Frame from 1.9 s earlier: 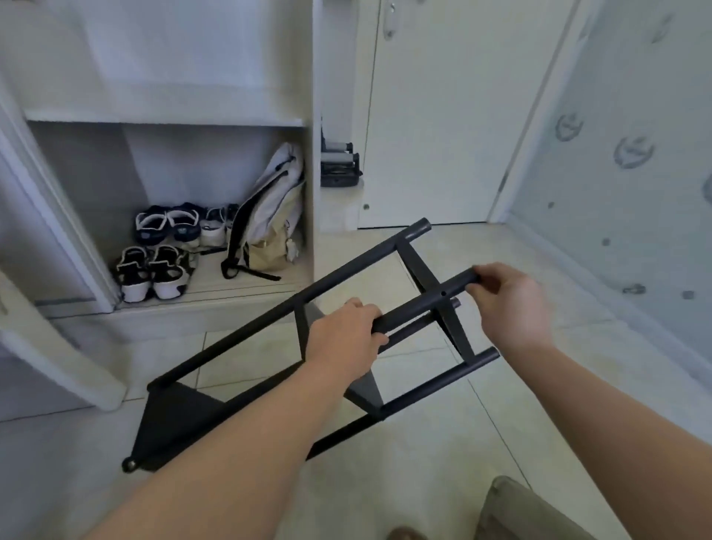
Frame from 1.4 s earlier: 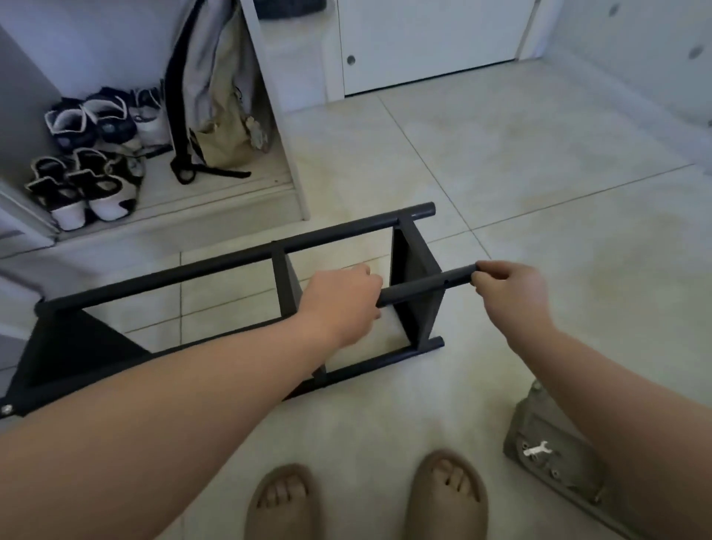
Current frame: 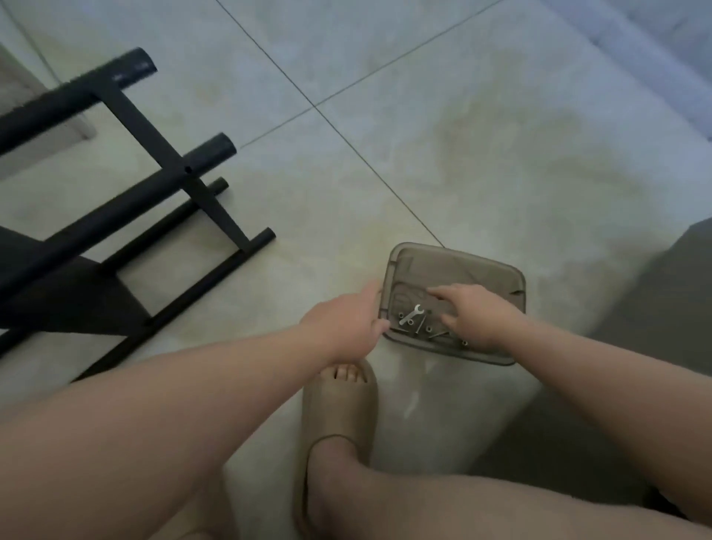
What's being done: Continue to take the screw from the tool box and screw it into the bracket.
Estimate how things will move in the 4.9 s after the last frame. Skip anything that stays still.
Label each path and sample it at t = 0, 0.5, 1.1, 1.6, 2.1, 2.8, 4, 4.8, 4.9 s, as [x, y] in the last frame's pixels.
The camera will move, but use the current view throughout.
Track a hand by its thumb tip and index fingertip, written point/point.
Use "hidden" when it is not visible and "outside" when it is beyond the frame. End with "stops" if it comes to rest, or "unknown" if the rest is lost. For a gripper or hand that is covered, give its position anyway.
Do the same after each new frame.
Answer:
black three-tier shelf rack: [78, 262] [78, 262] [78, 262] outside outside outside outside stops
silver screw: hidden hidden [407, 236] [254, 196] [159, 231] [186, 230] [181, 238] stops
left hand: [387, 318]/[379, 286] [388, 314]/[384, 309] [297, 241]/[294, 215] [71, 243]/[81, 231] [34, 315]/[58, 294] [139, 216]/[151, 239] [130, 211]/[151, 237] stops
right hand: [440, 312]/[427, 287] [421, 322]/[408, 312] [412, 249]/[391, 235] [255, 191]/[227, 196] [152, 238]/[127, 242] [178, 233]/[171, 232] [164, 248]/[160, 248] [166, 243]/[154, 250] [165, 243]/[151, 252]

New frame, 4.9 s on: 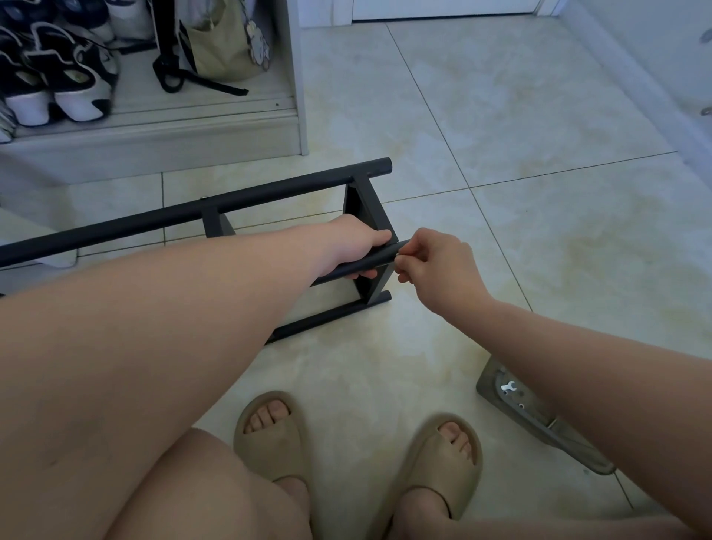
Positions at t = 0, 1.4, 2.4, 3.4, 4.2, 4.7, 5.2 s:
black three-tier shelf rack: [217, 229] [217, 230] [223, 226] [234, 249] stops
small silver nut: hidden hidden hidden hidden hidden [536, 363] [530, 304]
left hand: [389, 230]/[382, 249] [389, 232]/[383, 249] [388, 233]/[377, 251] [503, 347]/[489, 331] [505, 371]/[500, 375] [484, 340]/[471, 354] [466, 247]/[494, 302]
right hand: [407, 260]/[405, 264] [397, 261]/[408, 259] [397, 255]/[414, 261] [538, 387]/[517, 354] [499, 385]/[498, 381] [531, 365]/[533, 362] [535, 311]/[532, 300]

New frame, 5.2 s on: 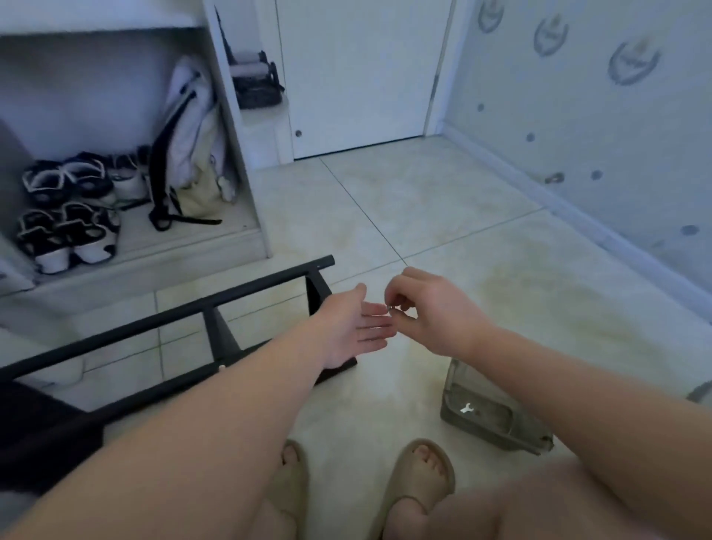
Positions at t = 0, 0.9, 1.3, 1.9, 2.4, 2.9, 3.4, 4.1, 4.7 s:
black three-tier shelf rack: [211, 345] [196, 336] [206, 329] [202, 434] [181, 491] [184, 457] [195, 455] [193, 465] [194, 457]
silver screw: [339, 319] [339, 319] [342, 325] [352, 478] outside outside outside outside outside
small silver nut: [392, 308] hidden hidden hidden hidden [284, 496] [299, 489] hidden hidden
left hand: [361, 289]/[385, 317] [298, 330]/[290, 321] [293, 346]/[289, 337] [280, 471]/[291, 458] outside [272, 507]/[308, 498] [312, 466]/[312, 494] [314, 479]/[304, 484] [297, 487]/[298, 494]
right hand: [395, 311]/[392, 306] [338, 321]/[334, 293] [343, 324]/[351, 315] [354, 477]/[370, 463] outside/[346, 448] outside/[349, 437] outside/[350, 438] outside/[349, 438] outside/[348, 441]

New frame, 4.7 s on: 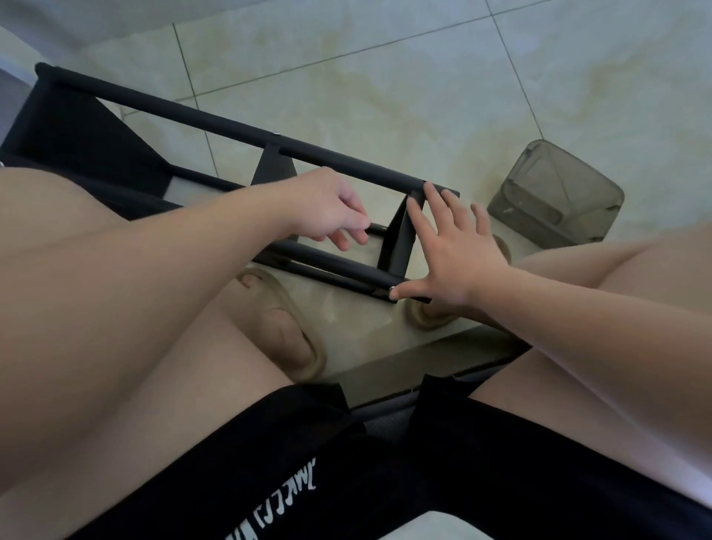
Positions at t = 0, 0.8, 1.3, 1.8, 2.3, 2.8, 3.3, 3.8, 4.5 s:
black three-tier shelf rack: [265, 178] [278, 169] stops
left hand: [366, 217]/[366, 224] [386, 255]/[392, 256] [386, 265]/[392, 268] stops
right hand: [385, 289]/[415, 194] [385, 288]/[409, 180] stops

